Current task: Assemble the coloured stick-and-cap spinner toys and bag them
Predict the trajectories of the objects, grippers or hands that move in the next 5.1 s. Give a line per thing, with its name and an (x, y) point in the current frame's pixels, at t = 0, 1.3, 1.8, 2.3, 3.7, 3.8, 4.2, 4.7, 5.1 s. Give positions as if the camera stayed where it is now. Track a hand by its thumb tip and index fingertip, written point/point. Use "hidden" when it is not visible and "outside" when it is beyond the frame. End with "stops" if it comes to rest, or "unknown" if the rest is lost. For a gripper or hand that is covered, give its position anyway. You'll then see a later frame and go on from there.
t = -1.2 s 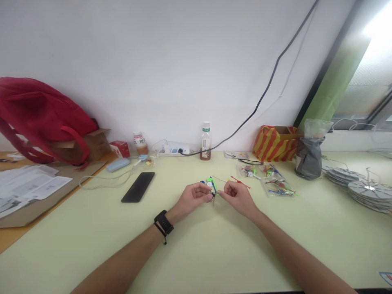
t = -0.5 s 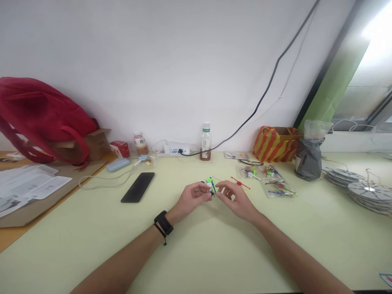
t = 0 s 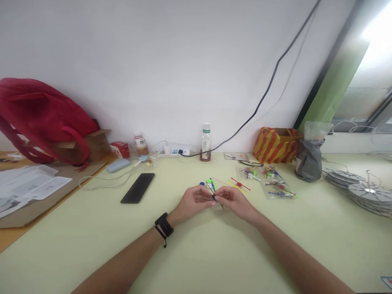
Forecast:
black spinner toy: (214, 196) (231, 185) stops
white spinner stick: (220, 181) (220, 181) (221, 183) (221, 181) (216, 194) (216, 194) (215, 198) (214, 198) (212, 196)
left hand: (215, 204)/(212, 198) (210, 200)/(214, 197) (210, 199)/(212, 194) (211, 197)/(210, 189) (215, 201)/(213, 199) (215, 201)/(214, 198) (213, 197)/(212, 192) (212, 196)/(211, 191) (211, 194)/(210, 190)
right hand: (215, 197)/(215, 198) (234, 189)/(228, 185) (223, 191)/(217, 185) (228, 181)/(224, 181) (218, 189)/(217, 187) (219, 188)/(217, 186) (222, 189)/(218, 182) (220, 190)/(230, 203) (216, 195)/(225, 205)

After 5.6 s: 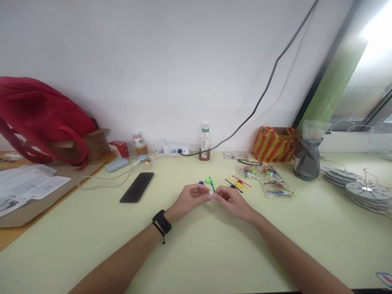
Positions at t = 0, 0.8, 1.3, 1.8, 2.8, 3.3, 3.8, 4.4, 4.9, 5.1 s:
white spinner cap: (211, 194) (220, 187) hidden hidden (234, 189) (234, 189) (234, 189) (234, 189) (234, 189) hidden
white spinner stick: (212, 195) (219, 188) (226, 193) (230, 192) (237, 191) (237, 191) (237, 191) (237, 191) (237, 191) hidden
blue spinner cap: (202, 183) (202, 186) (202, 187) (206, 196) (204, 192) (207, 192) (208, 195) stops
blue spinner stick: (213, 186) (213, 186) (213, 186) (213, 186) (210, 199) stops
left hand: (210, 198)/(210, 193) (207, 191)/(206, 187) (202, 195)/(206, 187) (206, 199)/(209, 196) (206, 196)/(208, 191) (212, 201)/(212, 188) stops
right hand: (213, 196)/(216, 202) (221, 187)/(221, 188) (230, 196)/(232, 199) (228, 192)/(224, 188) (217, 203)/(216, 206) (215, 198)/(213, 201) (214, 196)/(212, 198) (214, 198)/(213, 195) (212, 199)/(215, 202) (214, 195)/(216, 196)

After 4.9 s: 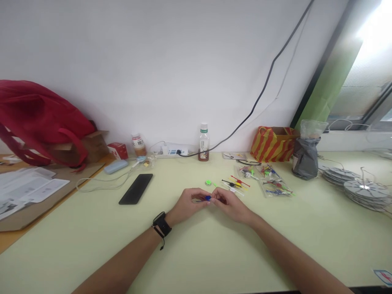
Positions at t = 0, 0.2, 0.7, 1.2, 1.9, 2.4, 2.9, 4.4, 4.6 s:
blue spinner cap: (208, 198) (208, 198) (209, 201) (211, 197) (207, 190) (201, 183) (204, 189) hidden hidden
blue spinner stick: (208, 198) (208, 198) (210, 200) (213, 200) (209, 192) (202, 184) (204, 188) hidden hidden
left hand: (212, 203)/(214, 198) (211, 203)/(212, 197) (212, 205)/(211, 202) (212, 202)/(213, 197) (208, 193)/(207, 189) (200, 185)/(200, 182) (206, 194)/(204, 195) (209, 202)/(210, 203) (208, 204)/(209, 205)
right hand: (211, 199)/(214, 203) (212, 195)/(215, 197) (214, 192)/(214, 194) (219, 188)/(217, 181) (219, 186)/(226, 208) (225, 196)/(221, 196) (227, 196)/(221, 196) (227, 188)/(220, 187) (224, 190)/(216, 188)

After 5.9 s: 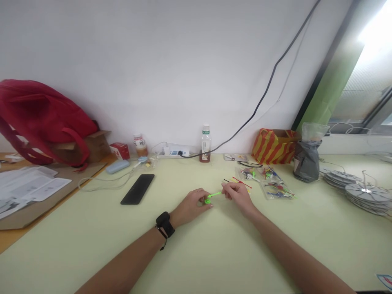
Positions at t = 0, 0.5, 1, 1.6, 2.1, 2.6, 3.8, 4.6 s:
black spinner toy: (233, 185) (233, 185) (233, 185) (233, 185) (233, 185) (233, 185) (231, 184) (205, 201)
blue spinner cap: hidden hidden hidden hidden hidden (238, 189) (237, 191) (215, 214)
blue spinner stick: hidden hidden hidden hidden hidden (239, 189) (236, 190) (219, 216)
green spinner cap: (208, 201) (209, 199) (211, 196) (213, 199) (211, 198) (209, 194) (205, 213) (201, 204)
green spinner stick: (214, 194) (208, 200) (211, 196) (212, 199) (211, 201) (210, 195) (205, 213) (201, 209)
red spinner toy: (241, 183) (241, 183) (241, 183) (241, 183) (241, 183) (241, 183) hidden (206, 196)
yellow spinner toy: (241, 186) (241, 186) (241, 186) (241, 186) (241, 186) (241, 186) hidden (212, 201)
left hand: (213, 206)/(212, 203) (217, 207)/(215, 200) (214, 201)/(214, 196) (214, 202)/(215, 200) (210, 197)/(210, 194) (208, 193)/(208, 189) (211, 224)/(214, 199) (213, 206)/(211, 180)
right hand: (221, 184)/(222, 195) (215, 196)/(214, 194) (216, 195)/(216, 195) (217, 195)/(215, 196) (222, 192)/(222, 172) (216, 195)/(226, 209) (232, 190)/(232, 184) (217, 194)/(211, 188)

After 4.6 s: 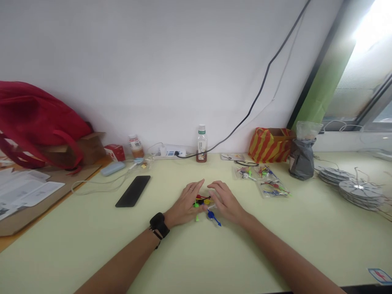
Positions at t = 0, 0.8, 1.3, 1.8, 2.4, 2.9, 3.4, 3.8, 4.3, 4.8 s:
red spinner toy: (200, 198) (194, 188) stops
clear plastic bag: hidden hidden (223, 161) (204, 173) (201, 169) (201, 162) (203, 164) (201, 159) (201, 158) (197, 163)
left hand: (208, 207)/(207, 181) (236, 182)/(233, 173) (235, 193)/(233, 198) (199, 173)/(198, 170) (198, 170)/(197, 157) (197, 159)/(194, 165) (199, 160)/(199, 161) (198, 162)/(199, 163) (197, 171)/(201, 167) (196, 164)/(204, 164)
right hand: (213, 195)/(207, 189) (220, 151)/(219, 153) (221, 162)/(220, 157) (212, 176)/(210, 178) (206, 163)/(203, 169) (212, 149)/(207, 149) (211, 149)/(212, 146) (209, 142)/(209, 146) (207, 151)/(210, 154) (212, 176)/(200, 170)

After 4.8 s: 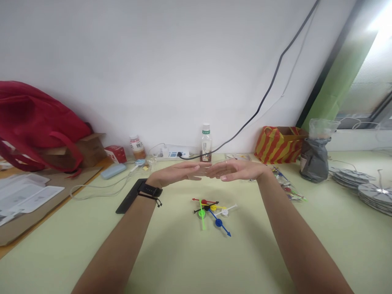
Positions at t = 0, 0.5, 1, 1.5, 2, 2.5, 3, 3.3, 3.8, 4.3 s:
clear plastic bag: (205, 167) (202, 172) (211, 166) (213, 163) (212, 165) (212, 165) (210, 165) (210, 165) hidden hidden
left hand: (204, 168)/(212, 167) (205, 169)/(219, 180) (191, 148)/(198, 148) (216, 187)/(222, 155) (204, 179)/(218, 156) (203, 182)/(209, 154) (208, 180)/(204, 146) (210, 178)/(205, 144) (215, 184)/(222, 156) (191, 172)/(187, 153)
right hand: (222, 182)/(207, 174) (224, 207)/(197, 190) (217, 182)/(201, 164) (220, 145)/(199, 162) (215, 149)/(201, 165) (217, 152)/(206, 161) (220, 151)/(206, 162) (224, 147)/(203, 157) (211, 152)/(198, 166) (208, 181)/(210, 183)

